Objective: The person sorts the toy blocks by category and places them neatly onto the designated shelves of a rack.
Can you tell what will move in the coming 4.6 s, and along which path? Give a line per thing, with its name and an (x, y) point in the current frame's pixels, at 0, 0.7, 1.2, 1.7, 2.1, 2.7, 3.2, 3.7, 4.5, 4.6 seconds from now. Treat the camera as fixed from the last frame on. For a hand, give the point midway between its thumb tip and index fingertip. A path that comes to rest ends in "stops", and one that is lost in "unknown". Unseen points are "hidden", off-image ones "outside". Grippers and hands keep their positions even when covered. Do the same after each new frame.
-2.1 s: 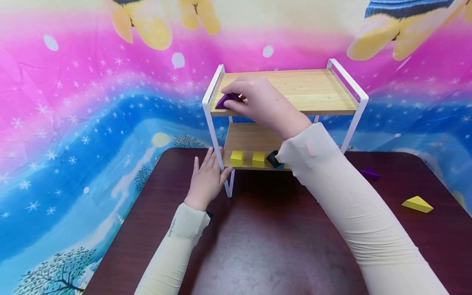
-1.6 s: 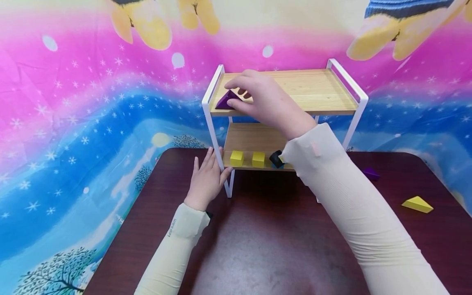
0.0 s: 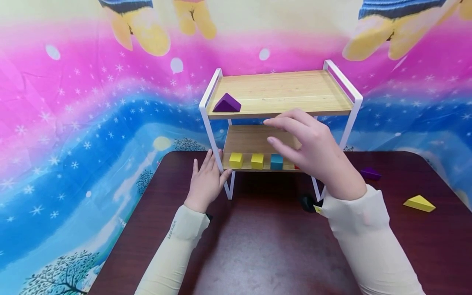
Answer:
right hand: (269, 133) (287, 150) (304, 155) (319, 159) (336, 158) (356, 157) (358, 158) (357, 157) (366, 162) (368, 163)

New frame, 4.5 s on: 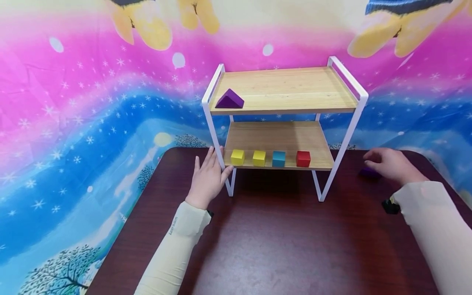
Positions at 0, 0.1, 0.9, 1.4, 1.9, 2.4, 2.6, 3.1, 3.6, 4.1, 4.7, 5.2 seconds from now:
purple triangular block: (369, 171) (369, 171) (369, 170) (368, 169) (367, 169) (367, 170) (362, 172) (360, 171) (359, 172) (358, 172) stops
right hand: (368, 161) (371, 162) (379, 166) (377, 169) (377, 171) (376, 173) (374, 173) (371, 173) (368, 174) (366, 174) stops

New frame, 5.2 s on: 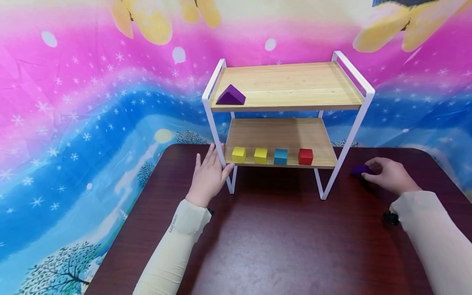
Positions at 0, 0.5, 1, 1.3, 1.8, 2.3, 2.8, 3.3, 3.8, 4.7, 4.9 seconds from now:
purple triangular block: (361, 170) (359, 167) (358, 165) (358, 164) (360, 162) (363, 159) (367, 154) (372, 148) (372, 144) (376, 134) (377, 133)
right hand: (367, 171) (364, 167) (363, 166) (363, 165) (365, 163) (367, 159) (373, 155) (379, 148) (380, 145) (386, 135) (387, 134)

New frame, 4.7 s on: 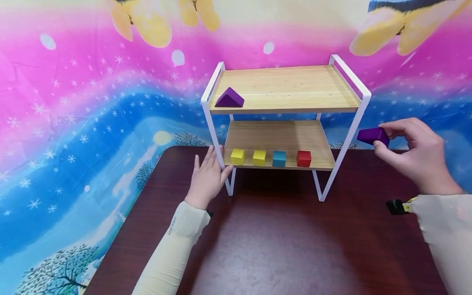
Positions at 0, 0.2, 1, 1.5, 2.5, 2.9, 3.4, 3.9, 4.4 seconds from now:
purple triangular block: (373, 136) (373, 135) (379, 133) (375, 132) (351, 120) (342, 113) (325, 104) (313, 96) (304, 93)
right hand: (382, 137) (383, 136) (390, 133) (384, 130) (363, 117) (354, 109) (336, 102) (324, 94) (312, 90)

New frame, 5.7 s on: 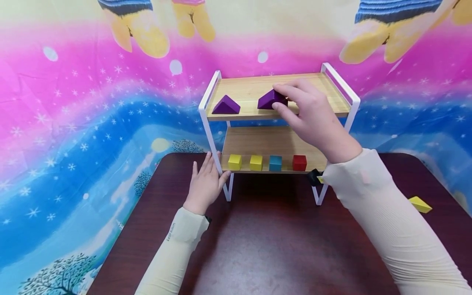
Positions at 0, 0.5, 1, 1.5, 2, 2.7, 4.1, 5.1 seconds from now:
right hand: (275, 96) (270, 98) (270, 100) (270, 100) (271, 101) (274, 98) (301, 120) (336, 136)

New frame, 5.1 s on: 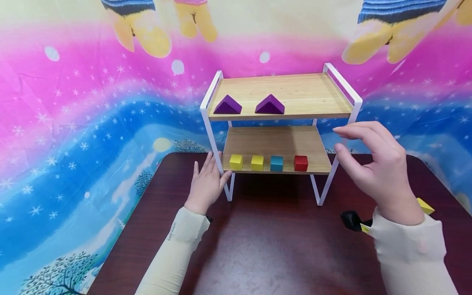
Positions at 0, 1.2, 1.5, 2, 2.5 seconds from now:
right hand: (339, 136) (382, 154) (389, 159) (392, 169) (399, 177)

